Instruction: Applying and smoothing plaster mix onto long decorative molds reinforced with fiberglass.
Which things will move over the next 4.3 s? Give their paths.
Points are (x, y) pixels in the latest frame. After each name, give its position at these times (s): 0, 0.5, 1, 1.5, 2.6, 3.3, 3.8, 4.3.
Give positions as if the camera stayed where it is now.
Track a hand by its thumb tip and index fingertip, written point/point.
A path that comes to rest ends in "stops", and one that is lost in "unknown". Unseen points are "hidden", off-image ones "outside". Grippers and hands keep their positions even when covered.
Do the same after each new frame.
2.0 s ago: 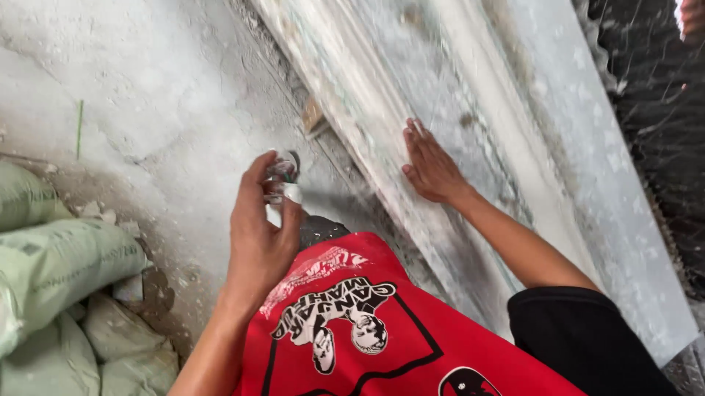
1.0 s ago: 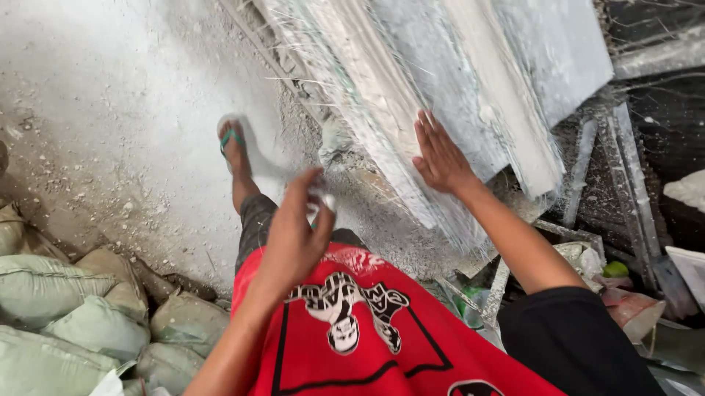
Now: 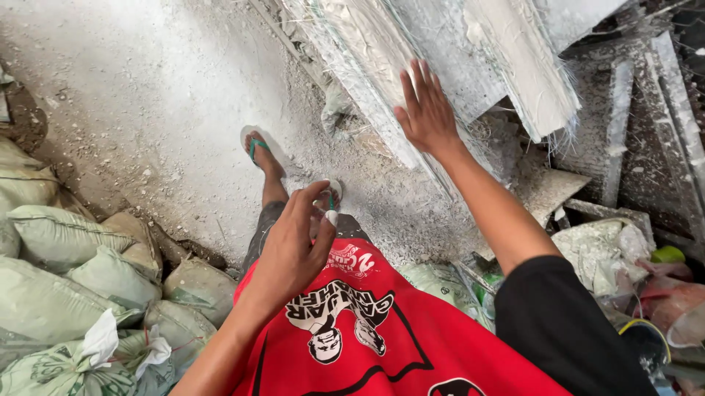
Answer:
left hand: (331, 219)/(324, 184) (328, 206)/(321, 171) (319, 181)/(310, 147) (210, 60)/(209, 30) outside outside unknown
right hand: (395, 107)/(403, 69) (447, 170)/(455, 137) (369, 81)/(379, 32) outside outside outside outside unknown

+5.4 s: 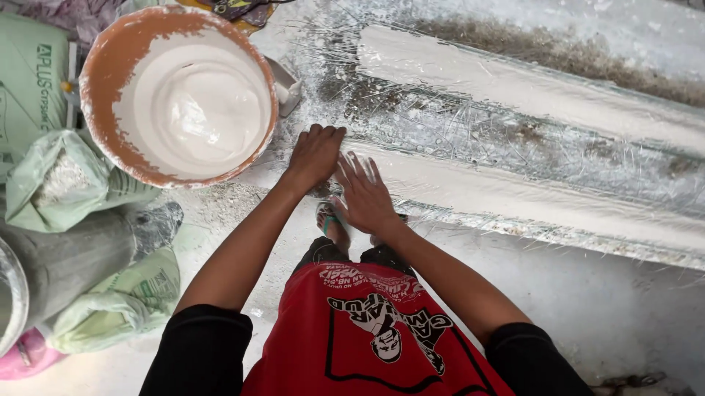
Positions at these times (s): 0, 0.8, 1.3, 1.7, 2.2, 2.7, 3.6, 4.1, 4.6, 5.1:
left hand: (332, 152)/(342, 128) (326, 155)/(330, 149) (330, 148)/(368, 146) (362, 144)/(365, 140) (359, 158)/(387, 152) (450, 177)/(469, 173) (626, 210)/(643, 205) (686, 221)/outside outside outside
right hand: (334, 196)/(338, 162) (417, 191)/(436, 161) (462, 197)/(485, 177) (443, 187)/(462, 166) (438, 199)/(452, 174) (515, 219)/(535, 199) (654, 241)/(680, 227) outside outside outside

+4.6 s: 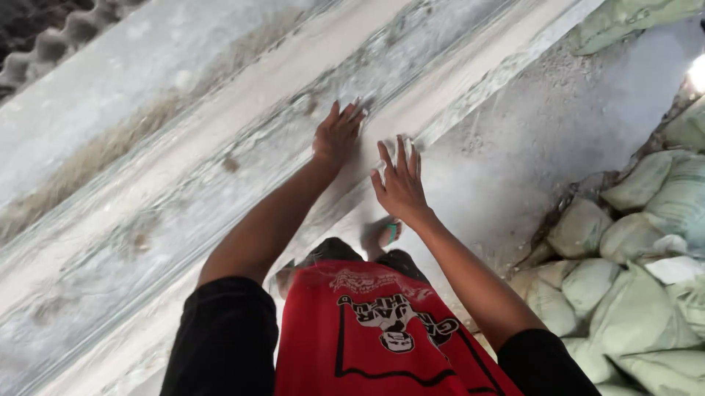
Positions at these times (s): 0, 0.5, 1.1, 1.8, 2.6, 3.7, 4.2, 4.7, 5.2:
left hand: (345, 143)/(360, 125) (417, 81)/(428, 64) outside outside outside outside outside outside outside
right hand: (371, 169)/(379, 138) (475, 102)/(484, 73) (577, 12)/outside outside outside outside outside outside outside

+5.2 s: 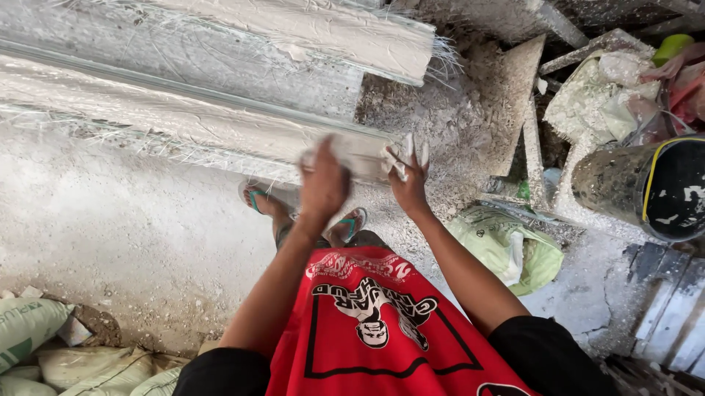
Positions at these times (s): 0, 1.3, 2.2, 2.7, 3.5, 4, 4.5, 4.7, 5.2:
left hand: (343, 170)/(339, 152) (386, 207)/(389, 193) (336, 199)/(320, 178) (266, 183)/(253, 167) (127, 154)/(121, 145) (57, 133)/(53, 129) outside outside outside
right hand: (392, 169)/(386, 150) (398, 166)/(408, 153) (367, 180)/(353, 143) (262, 161)/(236, 126) (127, 130)/(82, 94) (58, 114)/(2, 75) outside outside outside

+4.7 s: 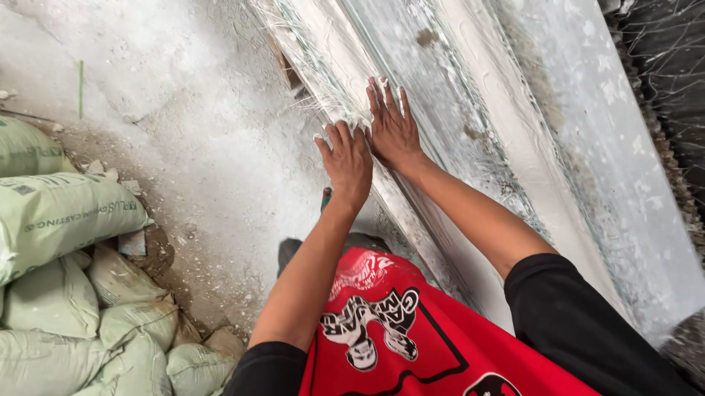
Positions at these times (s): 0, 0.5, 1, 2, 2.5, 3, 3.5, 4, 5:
left hand: (360, 142)/(355, 131) (329, 84)/(320, 78) (295, 35)/(289, 27) outside outside outside outside outside outside
right hand: (366, 124)/(373, 83) (337, 76)/(341, 27) (308, 26)/outside outside outside outside outside outside outside

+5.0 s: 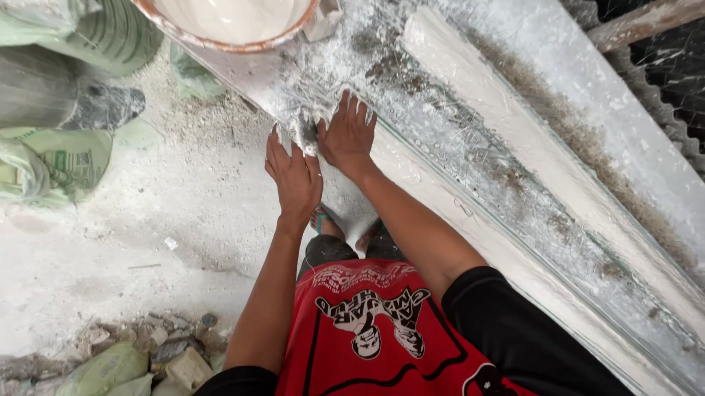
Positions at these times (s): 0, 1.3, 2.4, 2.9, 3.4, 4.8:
left hand: (311, 156)/(300, 142) (460, 249)/(449, 232) outside outside outside outside
right hand: (320, 122)/(350, 91) (508, 271)/(533, 246) outside/(699, 393) outside outside outside

